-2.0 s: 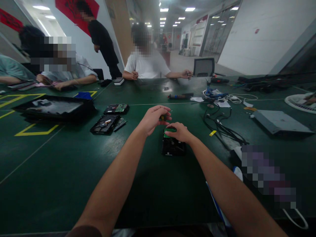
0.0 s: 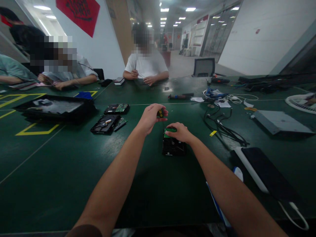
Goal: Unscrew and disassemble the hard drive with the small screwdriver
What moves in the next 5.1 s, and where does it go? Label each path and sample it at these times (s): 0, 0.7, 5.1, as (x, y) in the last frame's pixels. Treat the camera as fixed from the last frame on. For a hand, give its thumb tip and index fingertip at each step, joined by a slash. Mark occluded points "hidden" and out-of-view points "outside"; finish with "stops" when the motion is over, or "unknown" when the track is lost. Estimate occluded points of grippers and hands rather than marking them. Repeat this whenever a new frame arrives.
black hard drive with green board: (174, 142) (174, 142) (131, 146)
left hand: (164, 106)/(165, 108) (161, 101)/(162, 104) (128, 160)/(121, 137)
right hand: (166, 133)/(166, 128) (170, 122)/(169, 123) (252, 102)/(238, 97)

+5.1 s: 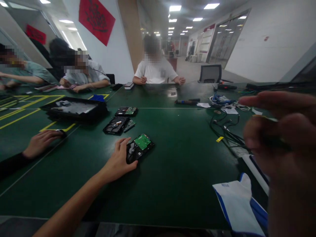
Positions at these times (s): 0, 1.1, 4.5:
black hard drive with green board: (139, 147) (85, 155) (68, 155)
left hand: (136, 160)/(130, 138) (81, 165)/(73, 148) (85, 137)/(76, 141)
right hand: (256, 112)/(244, 107) (198, 125)/(192, 129) (198, 126)/(192, 129)

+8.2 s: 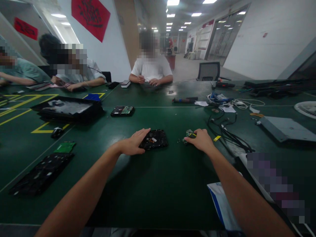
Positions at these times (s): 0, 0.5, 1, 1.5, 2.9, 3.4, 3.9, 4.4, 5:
small screwdriver with black and yellow handle: (193, 135) (199, 134) (204, 134) (198, 141) (191, 155) (190, 154) (192, 157) hidden hidden
black hard drive body: (154, 139) (164, 142) (169, 139) (169, 139) (164, 139) stops
green circuit board: (189, 136) (191, 140) (192, 122) (187, 129) (174, 137) stops
left hand: (148, 150)/(150, 129) (168, 148)/(163, 128) (175, 145)/(168, 127) (173, 149)/(167, 127) (167, 153)/(164, 138) (167, 154)/(164, 139) (167, 155)/(167, 142) (171, 158)/(173, 147) (180, 154)/(177, 142)
right hand: (186, 137)/(195, 133) (192, 135)/(196, 131) (195, 118)/(200, 122) (190, 127)/(190, 127) (174, 139)/(175, 132) (174, 139)/(177, 128) (174, 141)/(176, 129) unknown

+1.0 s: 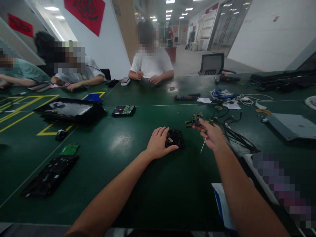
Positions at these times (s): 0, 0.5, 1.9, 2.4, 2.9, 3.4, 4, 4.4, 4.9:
small screwdriver with black and yellow handle: (207, 135) (201, 141) (193, 156) (192, 156) (194, 158) hidden hidden hidden hidden
black hard drive body: (171, 139) (171, 140) (165, 140) (165, 141) (164, 141) (163, 141) (164, 141) (161, 138) (162, 138)
green circuit board: (195, 120) (189, 129) (175, 138) (175, 139) (175, 139) (172, 141) (175, 139) (172, 137) (173, 137)
left hand: (178, 147)/(170, 127) (176, 150)/(168, 128) (170, 155)/(166, 139) (169, 155)/(166, 140) (170, 157)/(170, 143) (173, 160)/(175, 148) (182, 155)/(179, 143) (176, 148)/(176, 140) (176, 154)/(177, 143)
right hand: (198, 119)/(203, 122) (193, 127)/(192, 127) (176, 140)/(177, 132) (176, 140)/(180, 128) (176, 141)/(179, 129) unknown

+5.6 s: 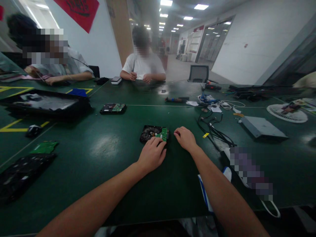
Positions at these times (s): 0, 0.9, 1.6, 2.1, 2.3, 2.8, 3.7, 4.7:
black hard drive body: (154, 134) (154, 133) (155, 134) (155, 134) (155, 134) (160, 137) (160, 139) (163, 129)
green circuit board: (163, 134) (163, 134) (163, 135) (162, 135) (161, 135) (165, 141) (165, 144) (163, 137)
left hand: (165, 149)/(168, 143) (166, 150)/(168, 145) (155, 139)/(154, 131) (152, 135)/(149, 128) (152, 136)/(150, 128) (152, 139)/(154, 129) (154, 135)/(154, 136) (158, 143)/(160, 135)
right hand: (175, 133)/(175, 134) (176, 132)/(176, 133) (177, 130)/(177, 132) (165, 137)/(165, 138) (165, 137)/(164, 138) (173, 132)/(172, 134) (173, 134)/(173, 136) (174, 130)/(173, 132)

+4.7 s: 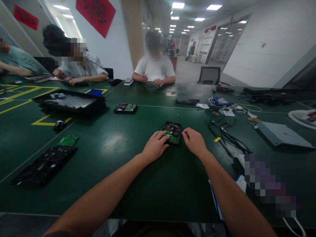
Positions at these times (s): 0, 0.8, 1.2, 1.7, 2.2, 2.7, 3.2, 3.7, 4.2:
small screwdriver with black and yellow handle: hidden hidden hidden (183, 128) (176, 129) (153, 127) (152, 127) (150, 128) (162, 114)
green circuit board: (172, 138) hidden hidden (176, 143) (174, 144) (175, 143) stops
left hand: (167, 144)/(170, 137) (168, 148)/(172, 142) (168, 148)/(171, 143) (169, 149)/(172, 144) (177, 151)/(171, 133) (158, 132)/(153, 124) (155, 128)/(145, 118) (154, 127)/(147, 122) (167, 111)/(166, 110)
right hand: (184, 133)/(183, 134) (167, 135)/(168, 136) (168, 136)/(168, 138) (181, 129)/(178, 123) (170, 132)/(174, 123) (181, 127)/(182, 126) (175, 138)/(180, 134) (175, 138)/(178, 131) (175, 137)/(178, 131)

